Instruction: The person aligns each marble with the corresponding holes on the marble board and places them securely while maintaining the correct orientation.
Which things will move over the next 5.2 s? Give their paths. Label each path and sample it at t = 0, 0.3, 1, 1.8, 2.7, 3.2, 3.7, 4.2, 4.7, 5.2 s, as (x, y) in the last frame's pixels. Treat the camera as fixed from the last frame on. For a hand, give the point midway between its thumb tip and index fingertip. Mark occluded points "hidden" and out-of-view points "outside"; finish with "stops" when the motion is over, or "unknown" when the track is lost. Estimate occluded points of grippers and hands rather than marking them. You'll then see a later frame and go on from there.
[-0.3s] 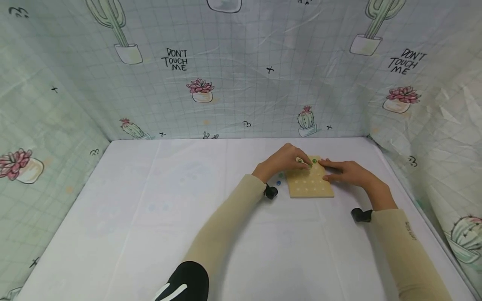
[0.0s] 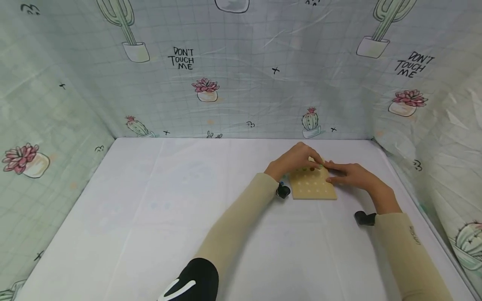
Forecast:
left hand: (321, 167) (323, 167) (321, 168) (321, 165) (294, 162) (284, 168) (279, 179) (281, 184) stops

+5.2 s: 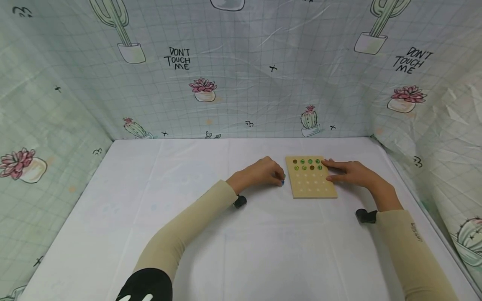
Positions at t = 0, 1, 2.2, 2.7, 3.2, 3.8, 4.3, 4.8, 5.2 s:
blue glass marble: (282, 182) (297, 172) stops
left hand: (282, 184) (296, 174) (298, 174) (297, 174) (296, 174) (284, 172) (283, 176) stops

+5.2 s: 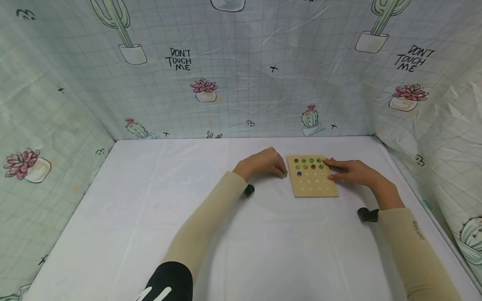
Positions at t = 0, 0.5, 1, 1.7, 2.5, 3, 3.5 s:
teal-green glass marble: (285, 175) (284, 175) (285, 175) (288, 170) (299, 170) (306, 171) (307, 172)
left hand: (284, 177) (284, 177) (285, 176) (287, 174) (298, 173) (306, 173) (307, 173)

